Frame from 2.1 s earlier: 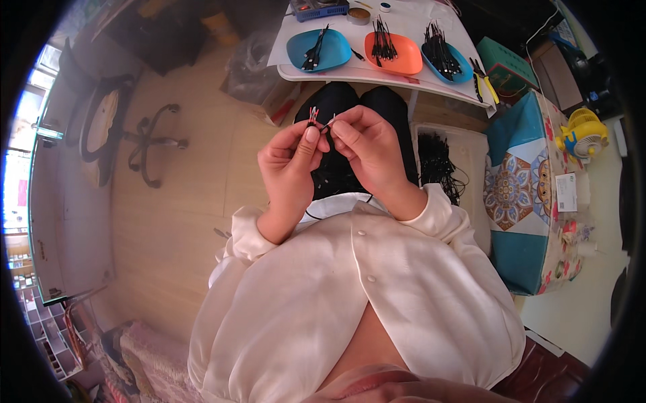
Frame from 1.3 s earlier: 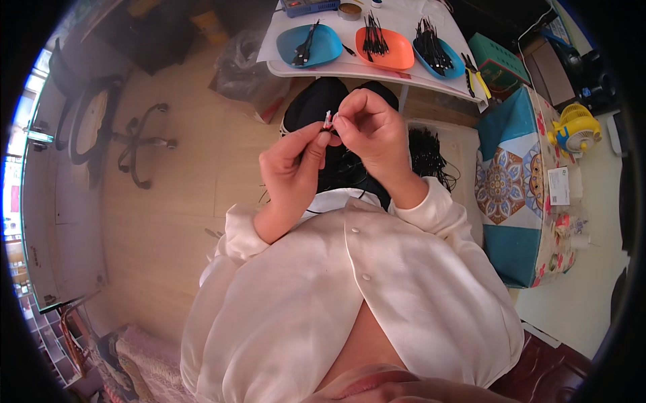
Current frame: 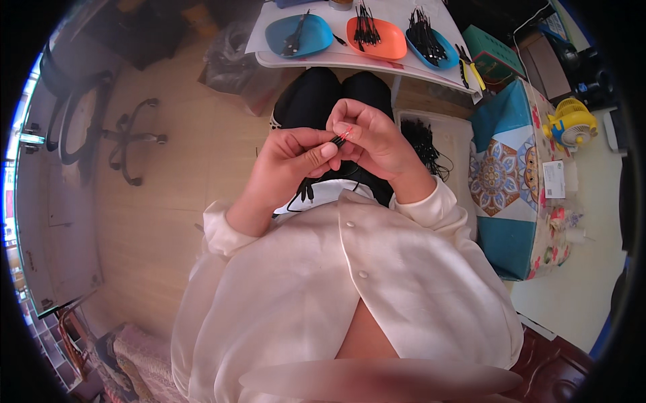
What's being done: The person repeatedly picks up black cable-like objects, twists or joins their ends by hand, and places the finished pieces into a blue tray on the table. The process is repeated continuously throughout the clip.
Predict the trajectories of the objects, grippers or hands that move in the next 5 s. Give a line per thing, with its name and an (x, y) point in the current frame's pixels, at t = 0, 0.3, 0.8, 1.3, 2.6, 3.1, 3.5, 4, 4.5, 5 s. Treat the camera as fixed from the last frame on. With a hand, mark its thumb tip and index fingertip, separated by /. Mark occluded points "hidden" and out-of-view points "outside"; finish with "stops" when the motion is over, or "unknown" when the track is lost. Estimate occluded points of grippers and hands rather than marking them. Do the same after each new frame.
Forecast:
black multi-head cable bundle: (319, 163) (314, 169) (309, 165) (311, 165) (311, 174) (310, 170) (311, 172) (337, 147) (341, 148) (335, 150)
left hand: (331, 144)/(344, 142) (330, 138)/(343, 142) (319, 134)/(331, 136) (323, 136)/(336, 139) (333, 141)/(338, 148) (329, 144)/(335, 150) (335, 146)/(341, 151) (333, 149)/(335, 143) (337, 151)/(340, 147) (337, 152)/(342, 150)
right hand: (339, 125)/(337, 126) (336, 123)/(335, 124) (339, 120)/(333, 123) (338, 124)/(334, 125) (332, 129)/(353, 134) (354, 156)/(345, 129) (357, 147)/(355, 137) (353, 142)/(352, 139) (356, 154)/(358, 146) (356, 151)/(357, 140)

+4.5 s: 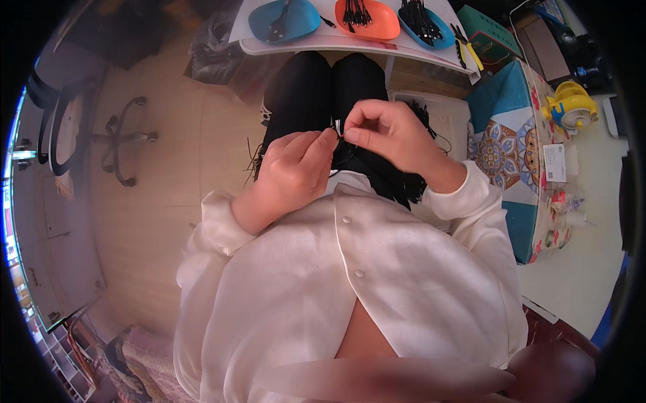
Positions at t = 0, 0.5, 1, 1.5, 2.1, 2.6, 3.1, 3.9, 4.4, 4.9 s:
black multi-head cable bundle: (334, 136) (327, 139) (307, 166) (304, 172) (324, 149) (327, 148) (318, 180) (354, 69) (263, 22) (260, 22)
left hand: (330, 140)/(333, 135) (329, 141)/(335, 138) (321, 145)/(330, 147) (307, 136)/(314, 136) (330, 149)/(336, 146) (335, 147)/(341, 143) (330, 146)/(336, 143) (347, 62)/(354, 60) outside outside
right hand: (350, 141)/(352, 133) (350, 138)/(350, 127) (345, 151)/(342, 135) (360, 124)/(359, 102) (347, 140)/(346, 142) (352, 149)/(353, 145) (353, 147)/(355, 138) (374, 73)/(379, 55) (348, 99)/(343, 84) (348, 95)/(342, 82)

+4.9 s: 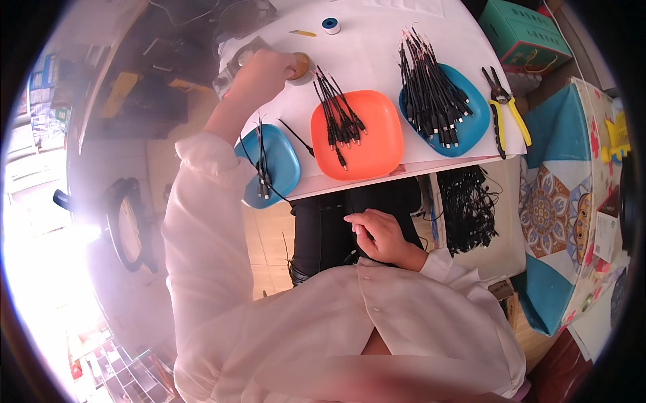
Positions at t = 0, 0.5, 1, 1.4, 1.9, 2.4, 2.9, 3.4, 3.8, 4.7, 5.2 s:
black multi-head cable bundle: (247, 156) (249, 155) (220, 156) (223, 157) (224, 156) (217, 164) (353, 358) (514, 234) (458, 186) hidden hidden
short black connector cable: hidden hidden hidden hidden hidden hidden hidden hidden hidden (264, 154) (249, 198)
left hand: (287, 69)/(292, 68) (293, 72)/(296, 66) (231, 65)/(230, 62) (232, 66)/(232, 63) (232, 64)/(231, 62) (222, 65)/(219, 62) outside (334, 264)/(339, 224) (273, 223)/(273, 209) (231, 135)/(232, 130) (242, 205)/(252, 199)
right hand: (360, 226)/(349, 219) (360, 230)/(350, 223) (359, 230)/(350, 225) (359, 228)/(350, 225) (359, 228)/(351, 225) (358, 229)/(350, 226) (350, 330)/(349, 308) (507, 255)/(503, 250) (448, 185)/(451, 186) (358, 93)/(370, 91) (367, 94)/(378, 91)

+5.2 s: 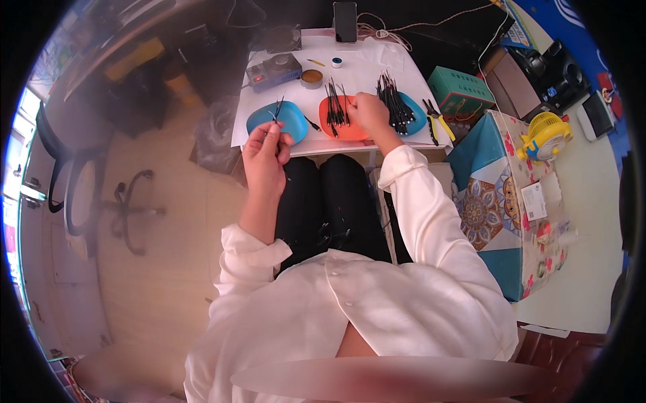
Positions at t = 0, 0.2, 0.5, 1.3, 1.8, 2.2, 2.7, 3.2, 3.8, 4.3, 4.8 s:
short black connector cable: (277, 126) (300, 166) (316, 185) (335, 191) (333, 184) (325, 176) (319, 191) (328, 194) (334, 204) (336, 208) (336, 216)
short black connector cable: (347, 109) (349, 120) (323, 173) (337, 189) (337, 182) (328, 172) (319, 192) (330, 196) (334, 208) (336, 212) (336, 222)
short black cable with silver plug: hidden hidden hidden hidden hidden (402, 106) (330, 173) (336, 198) (337, 207) (338, 212) (338, 221)
left hand: (273, 126)/(281, 125) (293, 144)/(299, 143) (310, 163)/(317, 162) (332, 189)/(341, 189) (333, 184)/(343, 182) (326, 173)/(333, 176) (317, 167)/(326, 163) (325, 200)/(334, 197) (328, 209)/(338, 209) (330, 212)/(340, 215) (327, 219)/(338, 227)
right hand: (351, 106)/(357, 106) (350, 129)/(354, 132) (327, 201)/(336, 197) (345, 180)/(346, 177) (400, 110)/(401, 110) (404, 105)/(409, 105) (337, 191)/(342, 188) (349, 201)/(347, 190) (345, 202)/(344, 197) (352, 199)/(346, 196) (349, 207)/(341, 203)

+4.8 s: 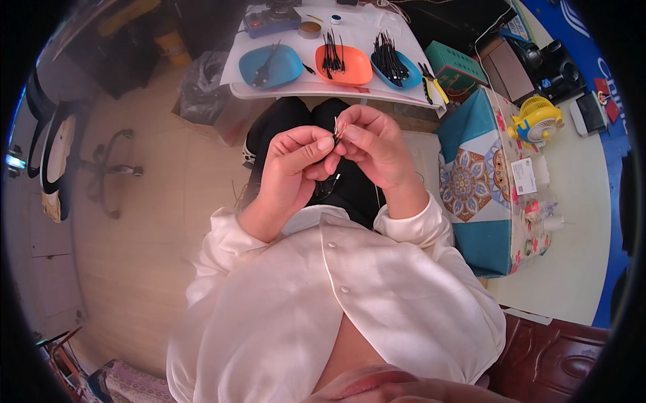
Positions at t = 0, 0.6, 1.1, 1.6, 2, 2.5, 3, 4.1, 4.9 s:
short black connector cable: (332, 143) (334, 145) (335, 147) (334, 147) (330, 164) (338, 156) (290, 158) (238, 154) (292, 150)
short black connector cable: (334, 142) (336, 144) (337, 146) (336, 146) (332, 163) (340, 155) (291, 158) (239, 154) (294, 149)
short black cable with silver plug: (336, 142) (338, 144) (339, 146) (338, 146) (333, 163) (342, 154) (292, 158) (241, 154) (296, 148)
left hand: (325, 137)/(336, 148) (327, 140)/(338, 147) (327, 143)/(338, 148) (328, 146)/(337, 145) (329, 149)/(336, 151) (337, 156)/(343, 150) (282, 158)/(289, 152) (229, 135)/(240, 128) (291, 149)/(301, 147)
right hand: (349, 126)/(341, 124) (351, 132)/(347, 126) (351, 131)/(347, 132) (348, 138)/(350, 134) (345, 145)/(347, 136) (348, 142)/(345, 140) (306, 141)/(299, 152) (330, 213)/(331, 204) (310, 141)/(309, 135)

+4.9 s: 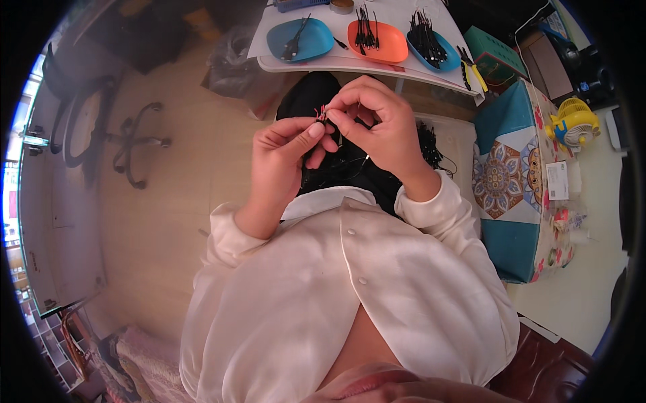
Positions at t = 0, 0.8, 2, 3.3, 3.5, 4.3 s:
short black connector cable: (317, 125) (316, 129) (332, 148) (334, 149) (334, 147) (332, 154)
short black connector cable: (319, 124) (318, 127) (334, 147) (335, 148) (335, 146) (333, 153)
short black cable with silver plug: (321, 123) (320, 126) (336, 146) (337, 147) (336, 145) (335, 153)
left hand: (315, 125)/(327, 122) (314, 129)/(324, 122) (328, 146)/(341, 143) (334, 148)/(343, 146) (333, 145)/(341, 146) (330, 155)/(336, 159)
right hand: (337, 117)/(336, 110) (333, 117)/(328, 112) (346, 127)/(335, 127) (336, 134)/(338, 128) (337, 130)/(338, 127) (361, 148)/(351, 123)

